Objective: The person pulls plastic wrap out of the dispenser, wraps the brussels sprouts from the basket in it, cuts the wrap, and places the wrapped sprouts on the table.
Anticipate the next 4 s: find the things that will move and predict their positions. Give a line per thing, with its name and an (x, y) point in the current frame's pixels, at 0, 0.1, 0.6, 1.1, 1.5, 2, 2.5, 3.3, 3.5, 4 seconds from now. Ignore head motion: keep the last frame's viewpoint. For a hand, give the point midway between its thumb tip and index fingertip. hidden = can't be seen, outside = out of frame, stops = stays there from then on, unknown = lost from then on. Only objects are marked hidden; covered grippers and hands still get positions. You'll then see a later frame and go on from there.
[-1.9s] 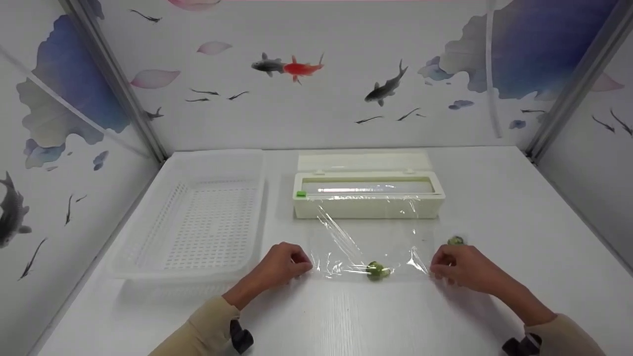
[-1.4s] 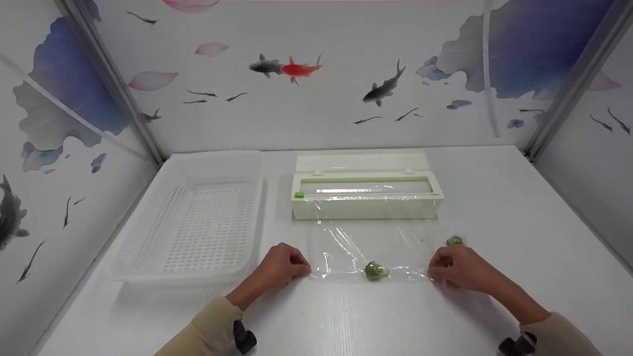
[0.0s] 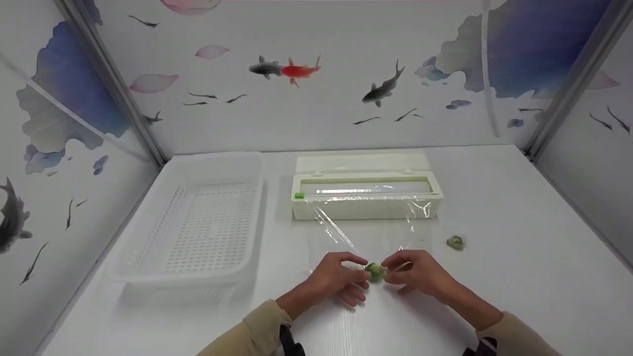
brussels sprout: (375, 272) (374, 271) (376, 268) (373, 263) (374, 260) (375, 256) (373, 253) (373, 246) (372, 244) (373, 239)
clear plastic wrap sheet: (370, 239) (371, 238) (369, 237) (367, 234) (366, 231) (367, 228) (366, 227) (366, 222) (366, 221) (365, 216)
left hand: (374, 271) (375, 272) (376, 268) (373, 264) (373, 260) (374, 257) (372, 253) (370, 246) (370, 245) (371, 239)
right hand: (387, 274) (385, 274) (384, 271) (384, 264) (382, 262) (384, 256) (383, 254) (380, 248) (380, 246) (380, 240)

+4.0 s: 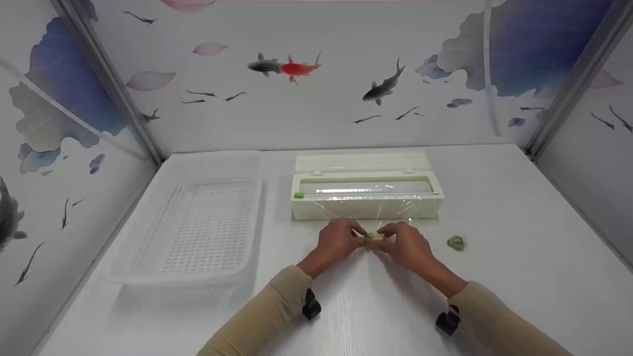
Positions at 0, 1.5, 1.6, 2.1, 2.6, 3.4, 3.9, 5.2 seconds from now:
brussels sprout: (374, 239) (370, 227) stops
clear plastic wrap sheet: (369, 218) (370, 213) (370, 214) (368, 216) (356, 227) stops
left hand: (372, 239) (370, 227) (370, 227) (365, 225) (317, 204) (307, 191) stops
right hand: (381, 240) (379, 229) (379, 229) (379, 228) (368, 209) (316, 189) (300, 192) (306, 196)

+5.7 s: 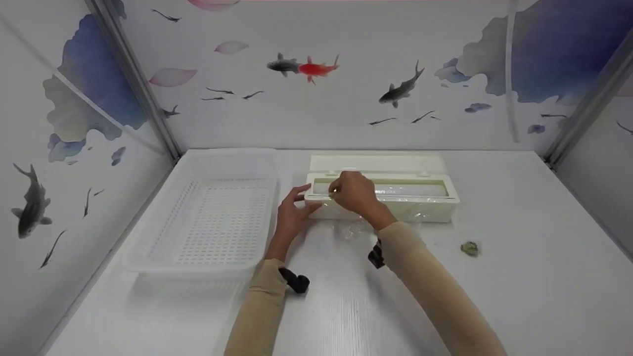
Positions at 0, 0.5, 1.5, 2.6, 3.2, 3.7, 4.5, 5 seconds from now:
clear plastic wrap sheet: (360, 224) (360, 224) (360, 224) (360, 224) (375, 218) (381, 216) (387, 220) (388, 226)
green slide cutter: (332, 195) (375, 196) (426, 196) (453, 198) stops
left hand: (321, 195) (321, 195) (321, 194) (323, 196) (325, 199) (323, 200) (336, 216) (332, 231)
right hand: (336, 195) (378, 196) (432, 196) (457, 194) (443, 210) (441, 206) (446, 221) (446, 232)

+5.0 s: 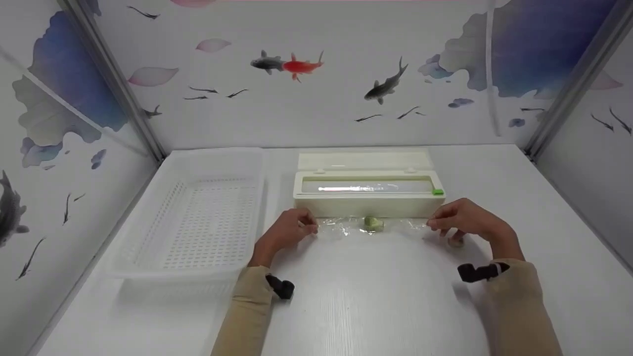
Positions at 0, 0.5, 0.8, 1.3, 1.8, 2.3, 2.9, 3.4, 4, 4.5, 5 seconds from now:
left hand: (321, 229) (316, 231) (322, 216) (357, 218) (368, 221) (372, 224) (372, 228) (372, 229) (374, 237) (376, 232) (374, 230)
right hand: (432, 226) (427, 235) (428, 226) (403, 205) (383, 218) (381, 226) (380, 224) (378, 228) stops

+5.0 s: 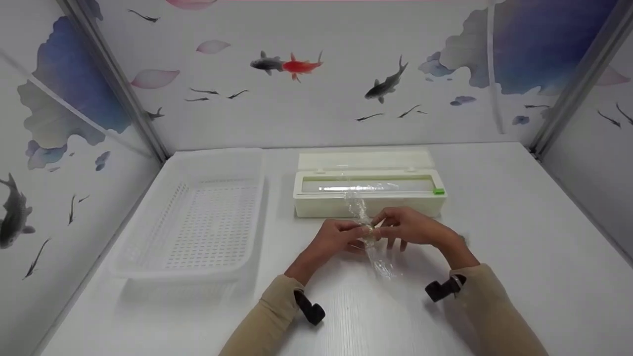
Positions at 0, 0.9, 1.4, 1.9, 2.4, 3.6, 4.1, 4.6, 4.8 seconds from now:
brussels sprout: (367, 232) (368, 238) (368, 243) stops
left hand: (374, 230) (371, 238) (371, 245) (370, 245) (368, 245) (368, 249) (369, 241) (365, 238) (362, 239)
right hand: (377, 231) (376, 244) (371, 250) (367, 248) (372, 252) (369, 243) (373, 242) stops

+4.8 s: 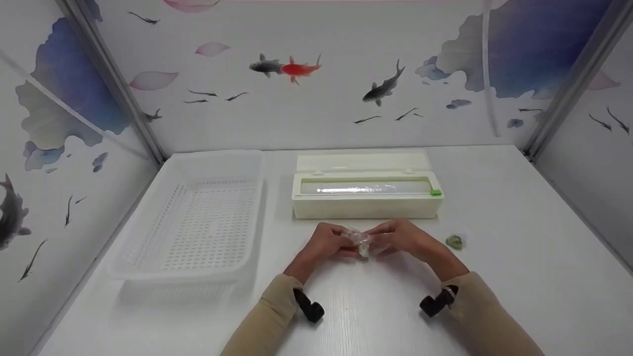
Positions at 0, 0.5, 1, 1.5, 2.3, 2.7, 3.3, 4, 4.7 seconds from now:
clear plastic wrap sheet: (361, 242) (361, 251) (361, 256) (360, 254) stops

